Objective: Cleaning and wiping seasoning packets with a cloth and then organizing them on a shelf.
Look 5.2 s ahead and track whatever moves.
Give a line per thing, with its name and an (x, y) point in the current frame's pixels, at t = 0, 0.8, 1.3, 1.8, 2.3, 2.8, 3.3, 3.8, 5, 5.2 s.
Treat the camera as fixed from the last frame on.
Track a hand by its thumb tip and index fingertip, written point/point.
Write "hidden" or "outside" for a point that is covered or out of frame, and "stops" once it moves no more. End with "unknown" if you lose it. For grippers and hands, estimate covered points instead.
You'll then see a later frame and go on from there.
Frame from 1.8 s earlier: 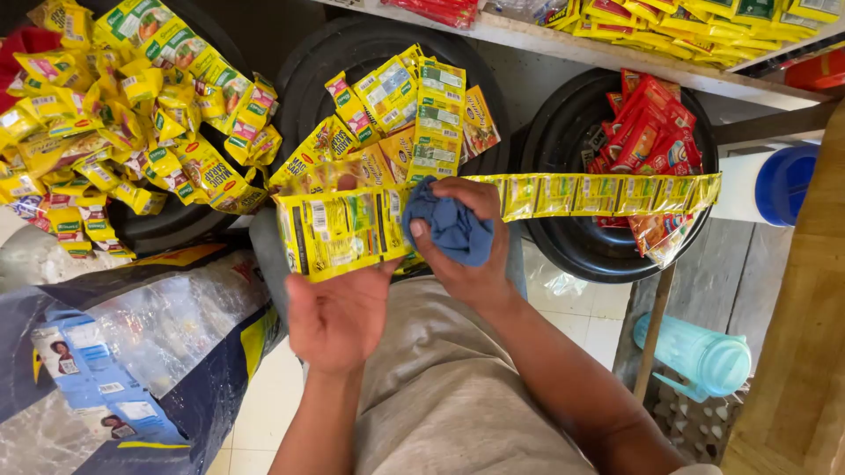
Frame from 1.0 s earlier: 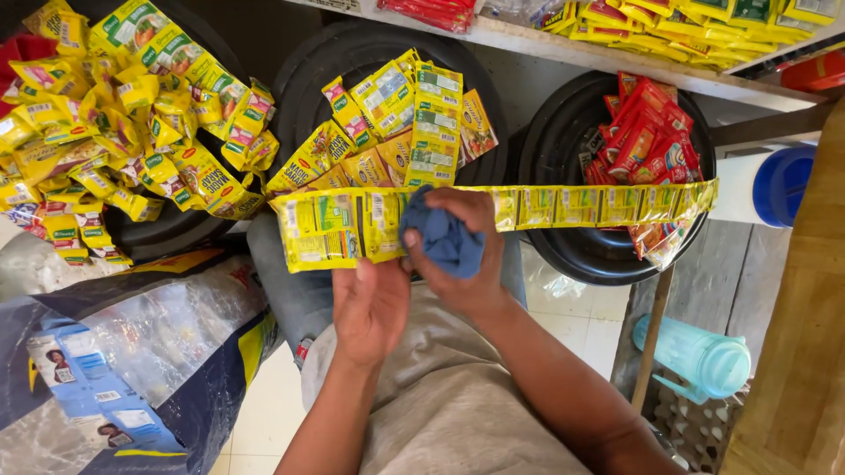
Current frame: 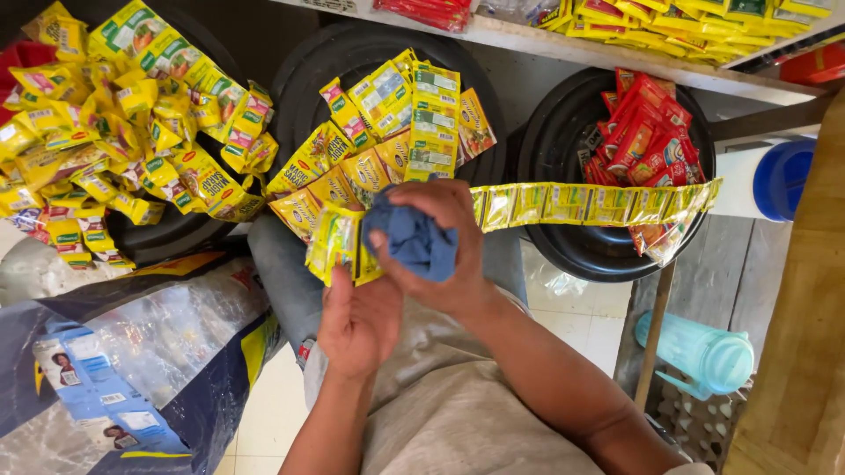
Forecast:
blue cloth: (411, 237) (461, 218) (433, 300) (434, 324) (442, 253) (510, 212) (490, 248) (421, 280) (480, 228) (489, 212)
long strip of yellow Magic Sarap sachets: (350, 240) (390, 239) (379, 237) (378, 250) (386, 274) (365, 249) (363, 251) (338, 248) (361, 238) (373, 238)
left hand: (335, 269)/(359, 230) (346, 292)/(386, 230) (272, 294)/(397, 254) (245, 285)/(403, 243) (245, 295)/(399, 253) (212, 294)/(361, 219) (312, 285)/(363, 200) (336, 263)/(357, 188) (266, 242)/(336, 183) (326, 267)/(368, 195)
right hand: (371, 235)/(392, 195) (425, 224)/(447, 197) (394, 311)/(392, 275) (405, 309)/(398, 296) (402, 236)/(397, 206) (454, 210)/(474, 177) (449, 277)/(446, 237) (384, 271)/(392, 243) (438, 246)/(453, 214) (450, 220)/(471, 188)

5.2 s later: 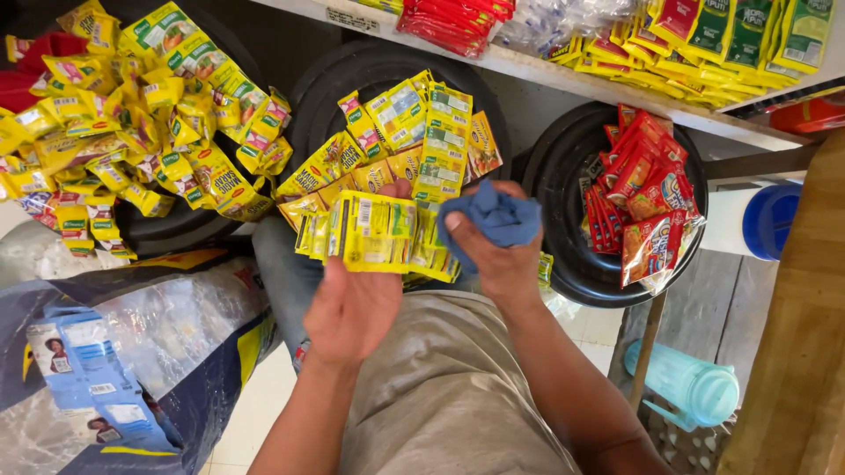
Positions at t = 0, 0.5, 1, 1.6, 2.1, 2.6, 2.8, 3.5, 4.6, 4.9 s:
blue cloth: (491, 219) (501, 228) (463, 240) (427, 280) (453, 256) (463, 230) (471, 223) (415, 277) (461, 216) (459, 219)
long strip of yellow Magic Sarap sachets: (380, 235) (399, 238) (378, 249) (362, 233) (378, 253) (373, 244) (365, 234) (372, 228) (365, 235) (387, 228)
left hand: (336, 258)/(379, 193) (367, 241)/(402, 198) (354, 306)/(392, 193) (328, 244)/(378, 187) (322, 270)/(336, 193) (292, 264)/(301, 186) (278, 265)/(325, 193) (323, 277)/(389, 245) (381, 278)/(351, 213) (357, 241)/(385, 189)
right hand: (453, 224)/(475, 195) (462, 221)/(487, 204) (427, 228)/(444, 197) (392, 283)/(404, 251) (419, 251)/(443, 224) (434, 228)/(452, 201) (437, 229)/(454, 201) (371, 267)/(382, 235) (431, 212)/(447, 186) (423, 232)/(447, 185)

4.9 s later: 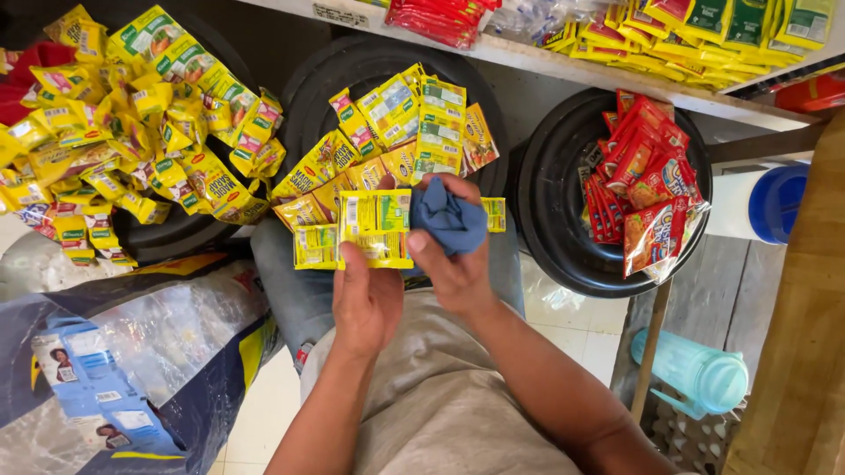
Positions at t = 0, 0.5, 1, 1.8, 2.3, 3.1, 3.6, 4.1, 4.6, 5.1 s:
blue cloth: (449, 218) (436, 249) (403, 254) (445, 230) (433, 243) (406, 247) (382, 272) (452, 272) (454, 270) (410, 326)
long strip of yellow Magic Sarap sachets: (376, 230) (364, 233) (346, 241) (356, 239) (344, 232) (352, 233) (346, 220) (371, 226) (403, 217) (406, 243)
left hand: (346, 244)/(374, 189) (317, 284)/(343, 196) (321, 293)/(373, 196) (349, 290)/(313, 187) (332, 247)/(358, 195) (299, 302)/(386, 250) (279, 299)/(369, 247) (239, 221)/(334, 161) (412, 296)/(387, 217) (400, 321)/(378, 216)
right hand: (413, 232)/(436, 184) (406, 254)/(428, 219) (365, 262)/(391, 216) (415, 239)/(441, 208) (404, 246)/(432, 211) (373, 243)/(395, 207) (370, 268)/(355, 227) (434, 294)/(434, 258) (423, 288)/(441, 240) (379, 317)/(373, 298)

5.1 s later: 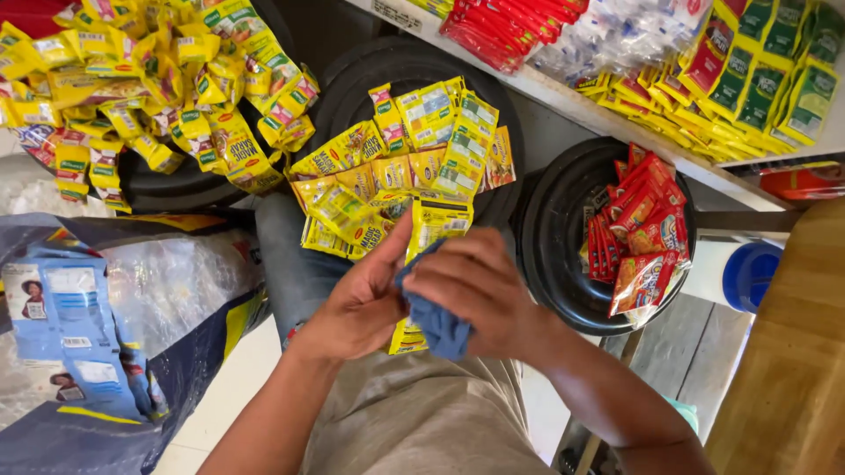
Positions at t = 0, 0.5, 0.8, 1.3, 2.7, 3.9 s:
blue cloth: (436, 313) (454, 267) (444, 309) (487, 282) (462, 265) (442, 248)
long strip of yellow Magic Sarap sachets: (433, 235) (417, 273) (415, 254) (398, 243) (402, 293) (411, 300)
left hand: (416, 310)/(409, 205) (421, 319)/(424, 210) (404, 311)/(407, 201) (375, 267)/(371, 181) (396, 336)/(392, 239) (403, 337)/(404, 238)
right hand: (406, 300)/(403, 281) (425, 260)/(426, 230) (411, 297)/(422, 276) (462, 307)/(458, 273) (432, 258)/(437, 232) (419, 241)/(421, 213)

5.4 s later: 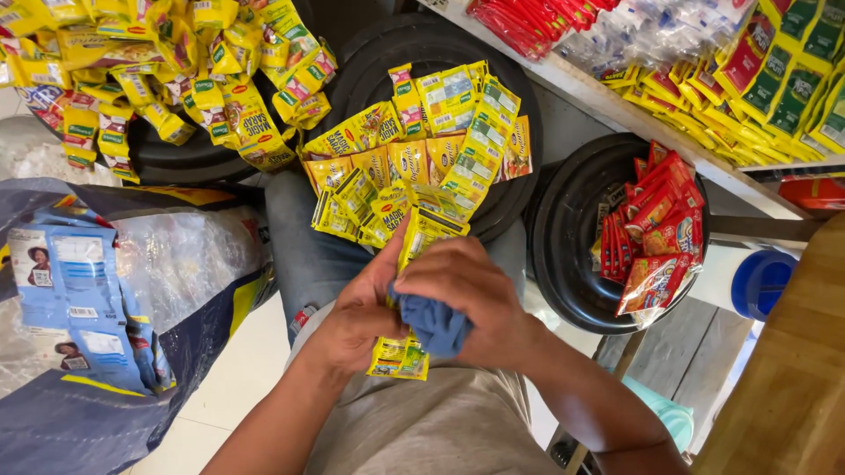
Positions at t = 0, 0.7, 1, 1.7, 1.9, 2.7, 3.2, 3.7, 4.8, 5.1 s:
blue cloth: (433, 321) (475, 268) (485, 249) (449, 338) (466, 281) (439, 314) (714, 228) (704, 241) (688, 260) (688, 260)
long strip of yellow Magic Sarap sachets: (420, 244) (421, 293) (415, 278) (417, 228) (423, 240) (444, 222) (415, 288) (379, 291) (412, 271) (417, 277)
left hand: (403, 334)/(407, 220) (400, 338)/(422, 219) (389, 316)/(414, 197) (388, 244)/(398, 157) (393, 253)/(408, 172) (352, 215)/(442, 180) (392, 318)/(400, 249) (329, 308)/(358, 248) (300, 261)/(377, 212) (320, 299)/(381, 225)
right hand: (395, 318)/(397, 285) (442, 254)/(451, 230) (456, 233)/(472, 210) (415, 325)/(425, 299) (446, 259)/(451, 238) (397, 323)/(418, 273) (687, 219)/(730, 216) (662, 229)/(748, 224) (466, 246)/(454, 220) (468, 249)/(454, 226)

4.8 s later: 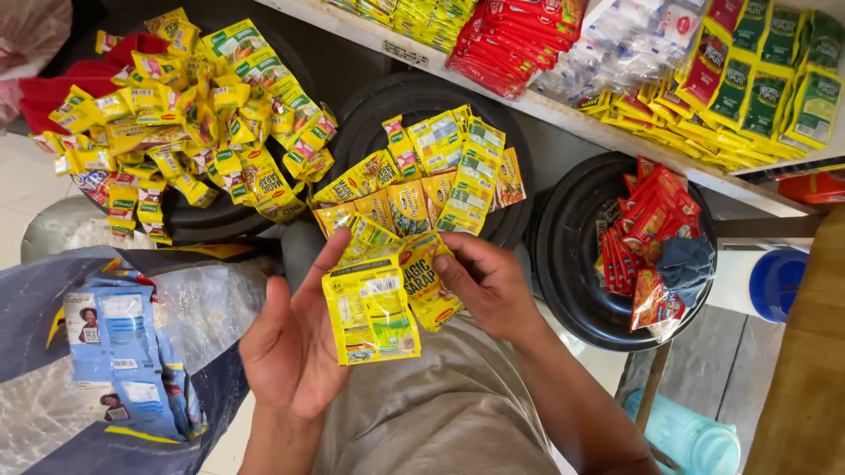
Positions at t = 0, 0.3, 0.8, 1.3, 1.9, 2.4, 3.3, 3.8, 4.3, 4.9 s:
long strip of yellow Magic Sarap sachets: (385, 293) (388, 296) (417, 272) (418, 251) (324, 151) (380, 207) (435, 197) (279, 56) hidden hidden
left hand: (278, 286)/(346, 242) (292, 316)/(347, 251) (429, 330)/(386, 284) (427, 304)/(431, 240) outside (149, 137)/(210, 167) (466, 237)/outside unknown
right hand: (438, 267)/(428, 246) (439, 269)/(426, 251) (449, 258)/(439, 238) (463, 222)/(456, 202) (417, 262)/(426, 261) (510, 257)/(483, 226) (459, 104)/(371, 44) outside (418, 215)/(399, 35) unknown

